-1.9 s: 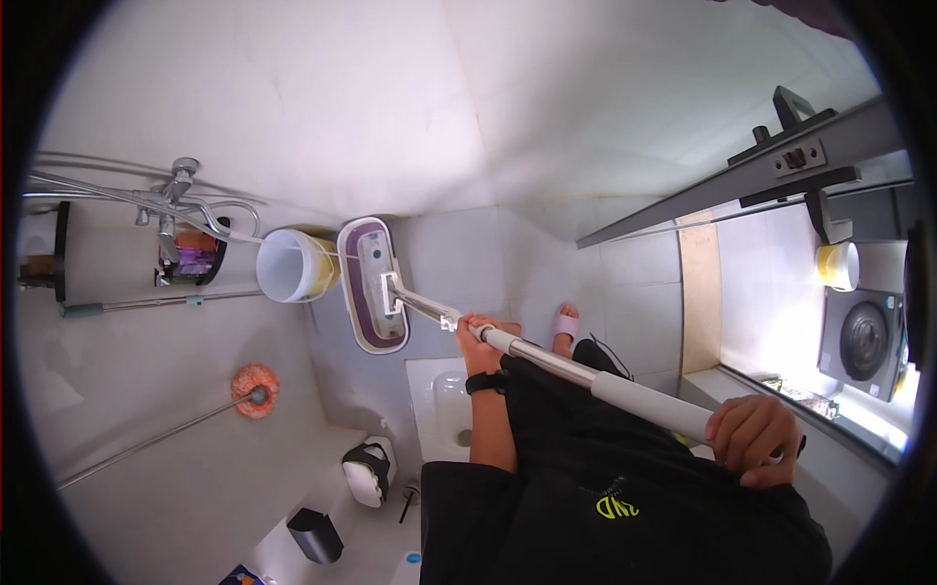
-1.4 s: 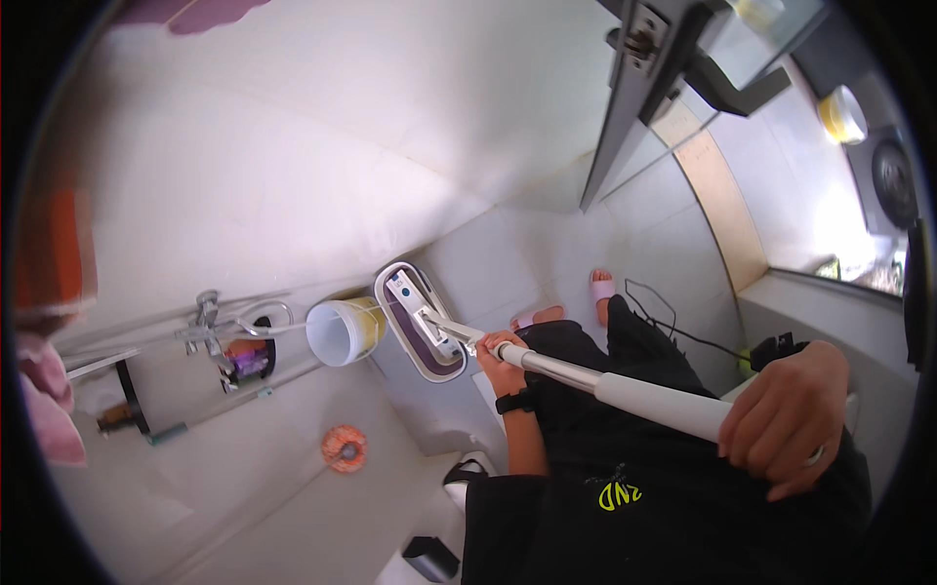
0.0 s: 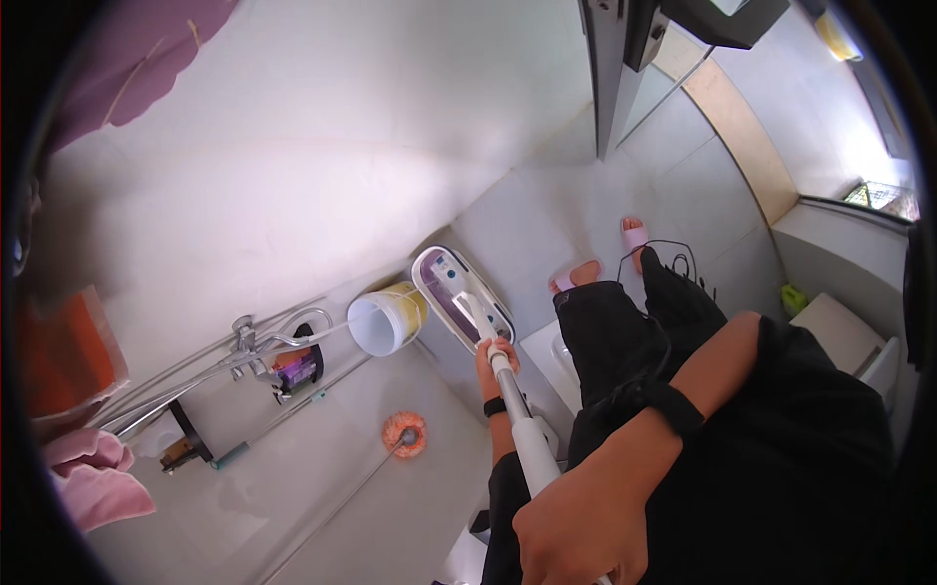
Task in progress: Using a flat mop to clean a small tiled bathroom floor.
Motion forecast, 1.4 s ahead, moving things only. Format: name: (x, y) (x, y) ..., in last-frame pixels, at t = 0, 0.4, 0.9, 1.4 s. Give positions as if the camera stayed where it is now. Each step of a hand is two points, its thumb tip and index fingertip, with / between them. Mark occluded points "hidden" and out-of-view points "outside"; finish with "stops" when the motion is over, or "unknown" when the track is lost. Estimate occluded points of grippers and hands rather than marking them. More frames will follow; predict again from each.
white flat mop with metal pole: (499, 360) (275, 442) (294, 533) (324, 462)
left hand: (485, 341)/(496, 339) (423, 367)/(419, 349) (476, 448)/(471, 445) (471, 475)/(466, 476)
right hand: outside (235, 494)/(241, 469) (215, 539)/(223, 532) (174, 489)/(178, 484)

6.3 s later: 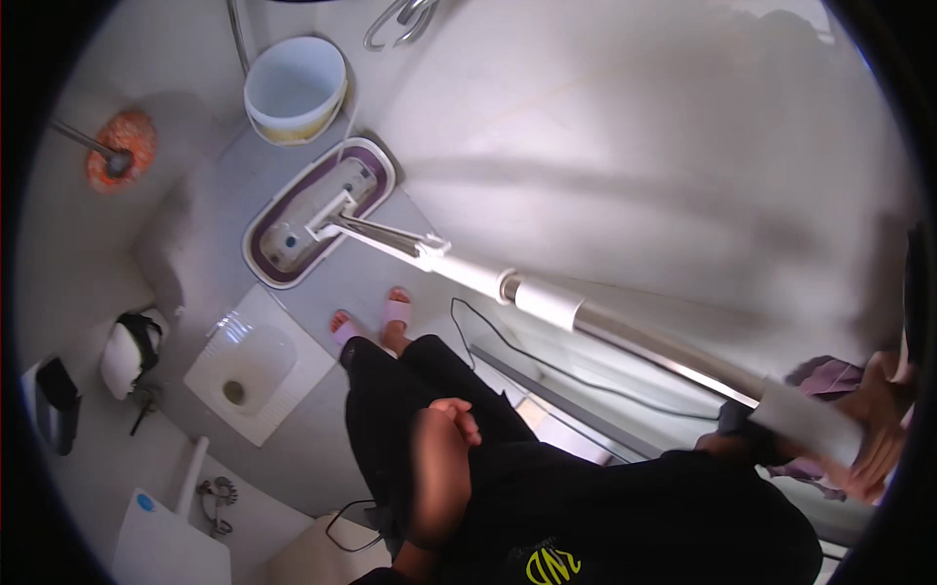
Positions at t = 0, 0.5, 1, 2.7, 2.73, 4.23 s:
white flat mop with metal pole: (457, 269) (582, 352) (529, 339) (209, 439) (215, 452) (369, 506)
left hand: (444, 409)/(459, 408) (458, 308)/(486, 305) (460, 257)/(485, 276) (140, 564)/(113, 520) outside/(130, 560) unknown

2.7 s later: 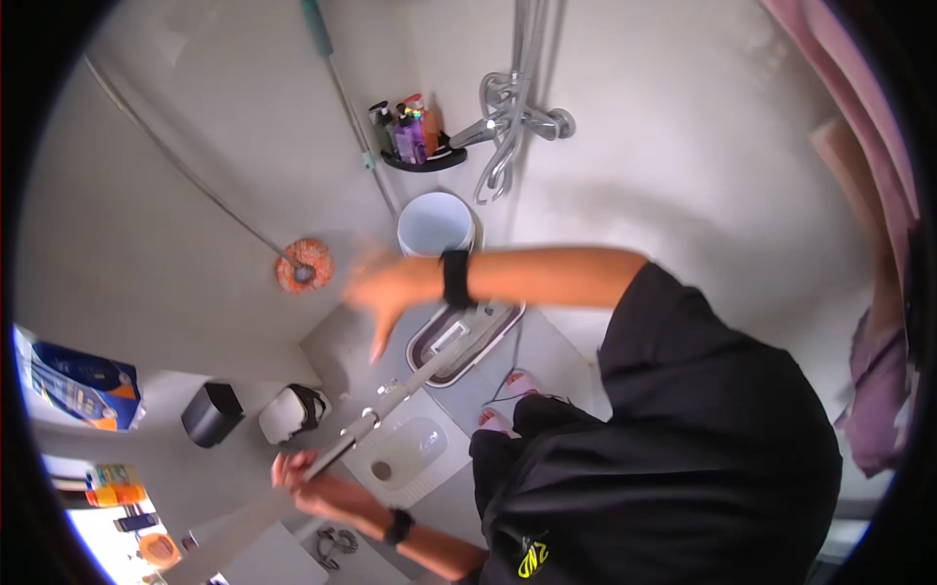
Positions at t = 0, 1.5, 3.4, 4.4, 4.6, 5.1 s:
white flat mop with metal pole: (384, 407) (469, 490) (451, 434) (468, 486) (451, 453) (439, 445)
left hand: (284, 478)/(279, 459) outside outside outside outside outside
right hand: (387, 359)/(360, 301) (455, 457)/(458, 460) (460, 407)/(460, 418) (465, 443)/(468, 452) (453, 444)/(462, 433) (452, 437)/(459, 429)

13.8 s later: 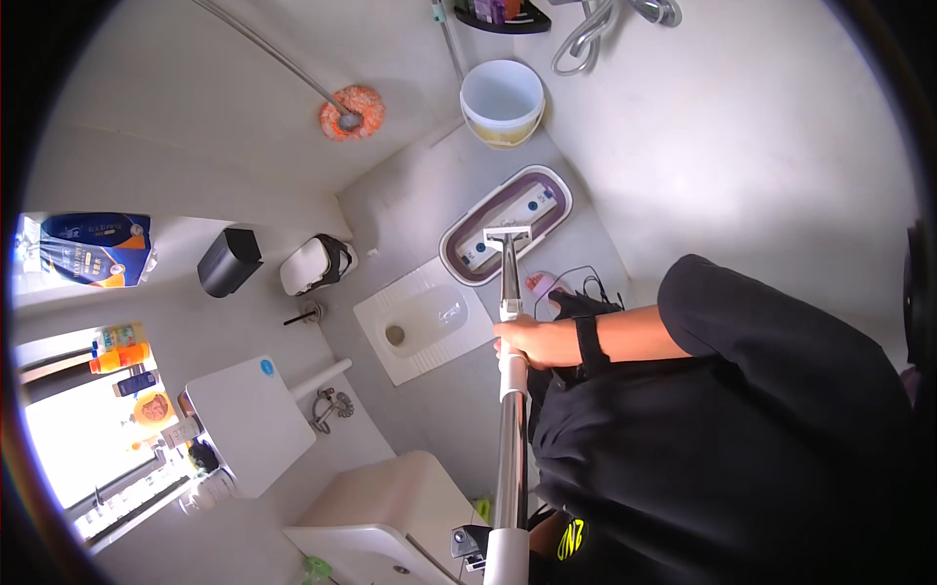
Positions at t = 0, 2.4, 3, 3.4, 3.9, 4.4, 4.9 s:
white flat mop with metal pole: (511, 333) (362, 267) (351, 242) (398, 223) (421, 239) (451, 204) (501, 142)
left hand: outside (514, 328)/(512, 331) (498, 349)/(496, 348) (488, 356)/(487, 353) (485, 389)/(483, 388) (466, 401)/(463, 400) (484, 406)/(482, 402)

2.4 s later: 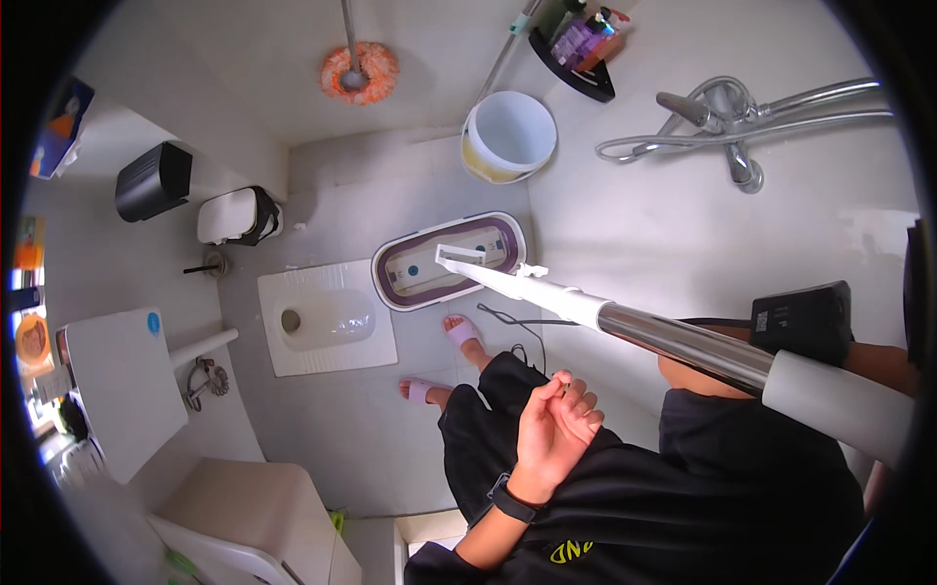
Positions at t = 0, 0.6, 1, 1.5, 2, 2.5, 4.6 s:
white flat mop with metal pole: (542, 292) (536, 254) (619, 267) (612, 289) (617, 260) (666, 227) hidden
left hand: (559, 380)/(564, 384) (515, 394)/(520, 395) (504, 400)/(511, 399) (488, 433)/(492, 433) (460, 442)/(462, 442) (460, 446)/(461, 443) (512, 465)/(512, 465)

